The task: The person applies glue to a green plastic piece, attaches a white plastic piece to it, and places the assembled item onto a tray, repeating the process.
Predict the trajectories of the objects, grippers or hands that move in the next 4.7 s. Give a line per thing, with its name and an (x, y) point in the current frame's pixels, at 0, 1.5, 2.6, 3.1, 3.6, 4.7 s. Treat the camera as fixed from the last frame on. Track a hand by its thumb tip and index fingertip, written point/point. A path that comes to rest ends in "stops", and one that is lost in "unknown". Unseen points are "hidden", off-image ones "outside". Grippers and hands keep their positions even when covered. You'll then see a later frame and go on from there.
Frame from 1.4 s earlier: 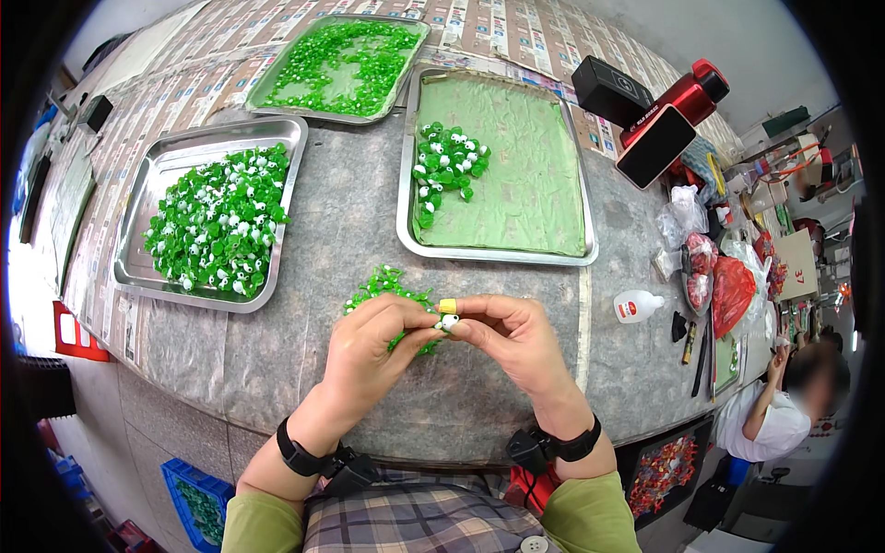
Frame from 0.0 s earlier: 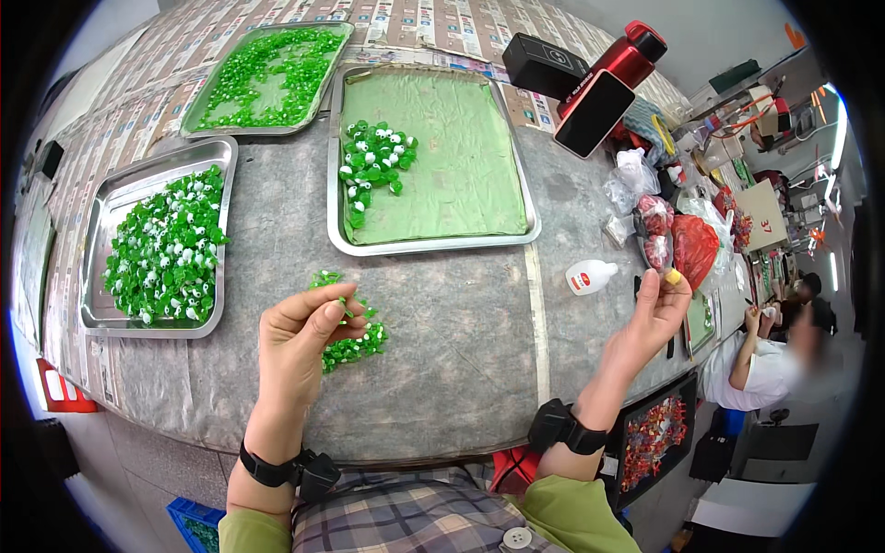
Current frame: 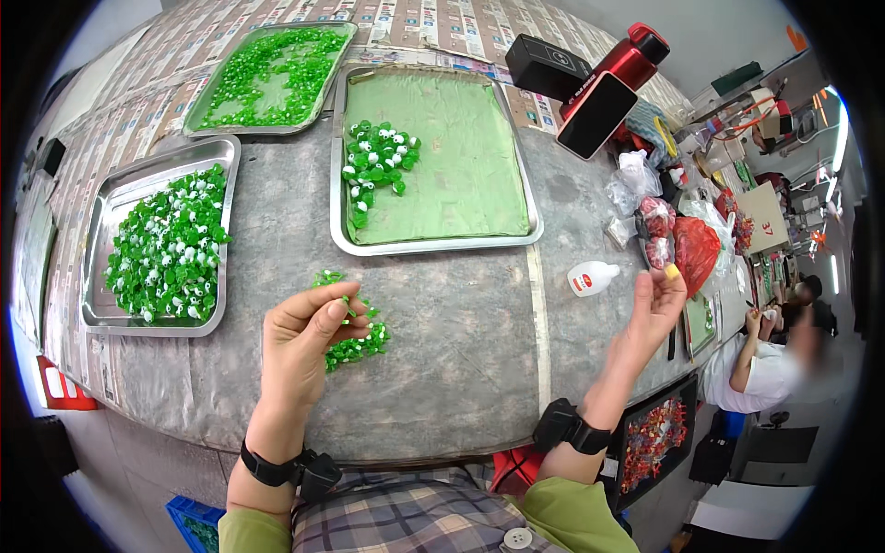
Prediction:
white glue bottle: (592, 278) (466, 322) (465, 317) (598, 258) (594, 277) (594, 277)
small green plastic piece: (346, 304) (363, 316) hidden (351, 304) (350, 302) (376, 314)
left hand: (341, 306)/(352, 288) (348, 315)/(353, 311) unknown
right hand: (632, 272)/(645, 264) (435, 355)/(490, 298) (453, 339)/(492, 299) (593, 261)/(605, 244) (451, 202)/(466, 191) (407, 325)/(398, 299)

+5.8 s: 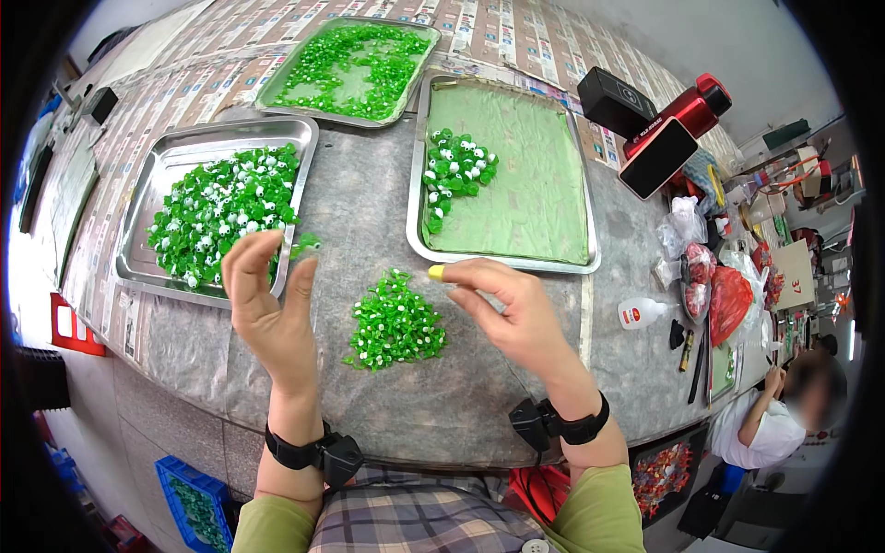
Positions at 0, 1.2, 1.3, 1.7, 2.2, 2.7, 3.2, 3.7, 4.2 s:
white glue bottle: (640, 312) (640, 312) (640, 312) (640, 312) (640, 312) (640, 312) (637, 311) (613, 303) (554, 349)
white and green plastic piece: (306, 243) (283, 363) (284, 357) hidden hidden hidden hidden hidden hidden
small green plastic piece: hidden hidden hidden hidden (519, 296) (461, 330) (435, 314) (438, 321) (441, 323)
left hand: (326, 263)/(299, 238) (293, 371)/(286, 357) (296, 366)/(288, 352) (294, 239)/(299, 220) (300, 242)/(286, 202) (453, 331)/(459, 327) (420, 311)/(420, 298) (421, 321)/(426, 308) (426, 322)/(429, 316)
right hand: (460, 297)/(445, 274) (453, 282)/(454, 281) (452, 282)/(453, 283) (489, 313)/(493, 308) (536, 306)/(542, 295) (490, 344)/(488, 325) (631, 315)/(643, 306) (593, 335)/(616, 286) (518, 385)/(577, 327)

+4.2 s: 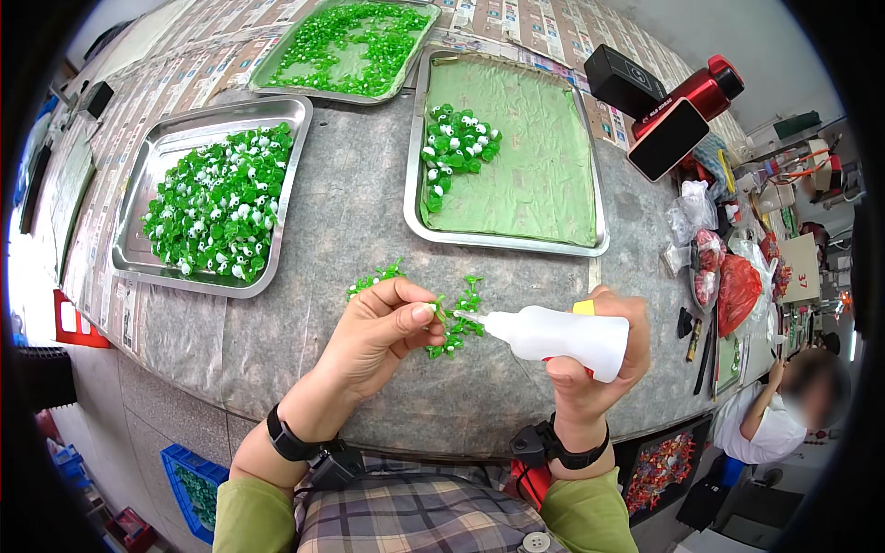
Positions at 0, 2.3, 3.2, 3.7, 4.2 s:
white glue bottle: (560, 339) (652, 294) stops
small green plastic piece: (440, 308) (420, 288) (423, 291) (446, 305) (444, 312)
white and green plastic piece: hidden hidden (467, 265) (472, 305) (459, 312)
left hand: (423, 307)/(427, 301) (405, 286)/(406, 276) (406, 291)/(413, 283) (431, 303)/(434, 295) (438, 316)/(435, 305)
right hand: (520, 378)/(586, 315) (645, 297)/(662, 278) (477, 280)/(471, 247) (478, 320)/(476, 292) (469, 324)/(467, 300)

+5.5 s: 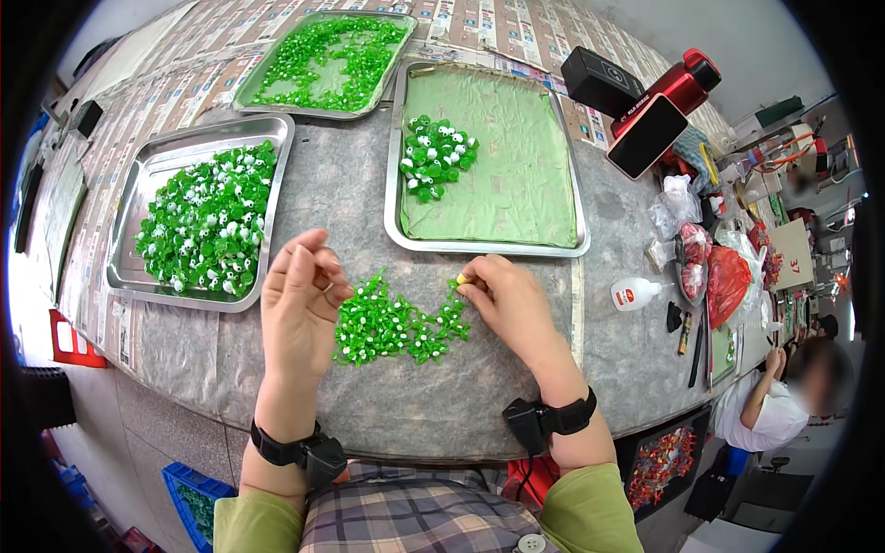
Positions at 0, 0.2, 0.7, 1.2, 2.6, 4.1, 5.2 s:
white glue bottle: (633, 293) (633, 293) (633, 293) (644, 280) (536, 323) (637, 300) (638, 301)
small green plastic piece: (454, 286) (446, 297) (372, 275) (413, 301) hidden (402, 293) (427, 309)
left hand: (288, 251)/(310, 229) (408, 307)/(421, 287) (368, 280)/(384, 261) (399, 301)/(414, 285) unknown
right hand: (466, 287)/(472, 275) (459, 305)/(460, 296) (700, 290)/(707, 285) (638, 282)/(638, 263) (506, 351)/(561, 302) (641, 293)/(664, 278) (469, 323)/(470, 293)

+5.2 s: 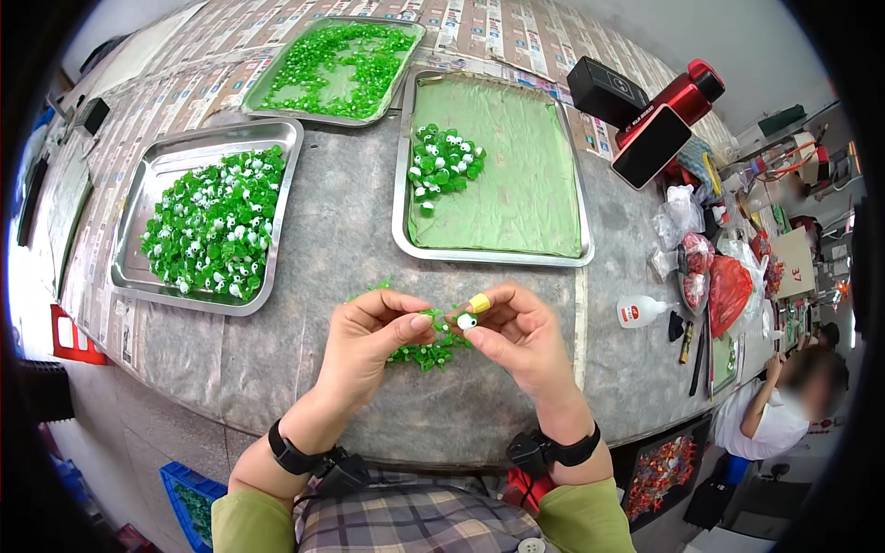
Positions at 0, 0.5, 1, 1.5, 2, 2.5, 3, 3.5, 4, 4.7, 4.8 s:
white glue bottle: (639, 311) (639, 311) (639, 311) (639, 311) (639, 311) (639, 311) (639, 311) (644, 297) (550, 339) (542, 334) (544, 334)
small green plastic piece: (434, 317) (437, 322) (443, 337) hidden hidden hidden hidden hidden hidden hidden hidden
white and green plastic piece: (467, 321) (450, 322) (454, 333) (235, 229) hidden hidden hidden hidden hidden hidden hidden
small green plastic piece: hidden hidden hidden hidden hidden (459, 326) (408, 310) (425, 314) stops
left hand: (420, 316)/(421, 307) (428, 323)/(430, 313) (439, 343)/(434, 333) (237, 250)/(260, 227) (364, 282)/(386, 277) (435, 326)/(452, 314) (399, 299)/(413, 301) (412, 313)/(428, 293) (409, 313)/(413, 307) stops
right hand: (476, 331)/(476, 302) (459, 334)/(464, 314) (464, 343)/(452, 320) (484, 302)/(489, 295) (479, 315)/(487, 305) (465, 330)/(471, 316) (691, 317)/(704, 308) (637, 298)/(640, 280) (514, 375)/(573, 312) (513, 367)/(565, 313) (519, 363)/(568, 311)

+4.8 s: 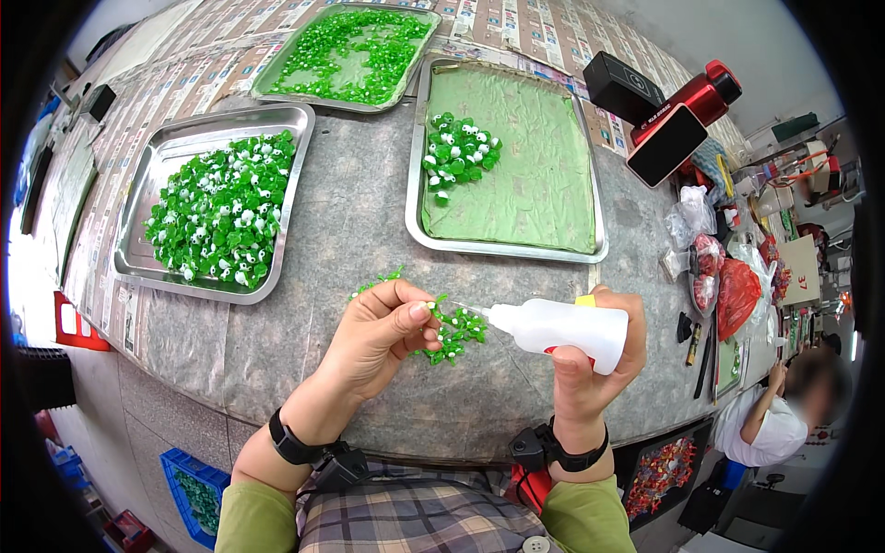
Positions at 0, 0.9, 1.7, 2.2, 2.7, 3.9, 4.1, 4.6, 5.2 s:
white glue bottle: (561, 332) (563, 333) (647, 295) stops
small green plastic piece: (437, 304) hidden (420, 296) (422, 293) (440, 312) (446, 306) (449, 310) (450, 310) (454, 327)
white and green plastic piece: hidden (444, 198) (444, 198) (442, 192) (488, 297) (473, 309) (465, 312) (463, 312) (467, 323)
right hand: (536, 361)/(586, 309) (554, 353)/(594, 309) (655, 291)/(674, 277) (450, 201)/(454, 187) (493, 309)/(484, 279) (478, 322)/(477, 296) (474, 325)/(472, 300) (473, 322)/(472, 302) (476, 328)/(464, 307)

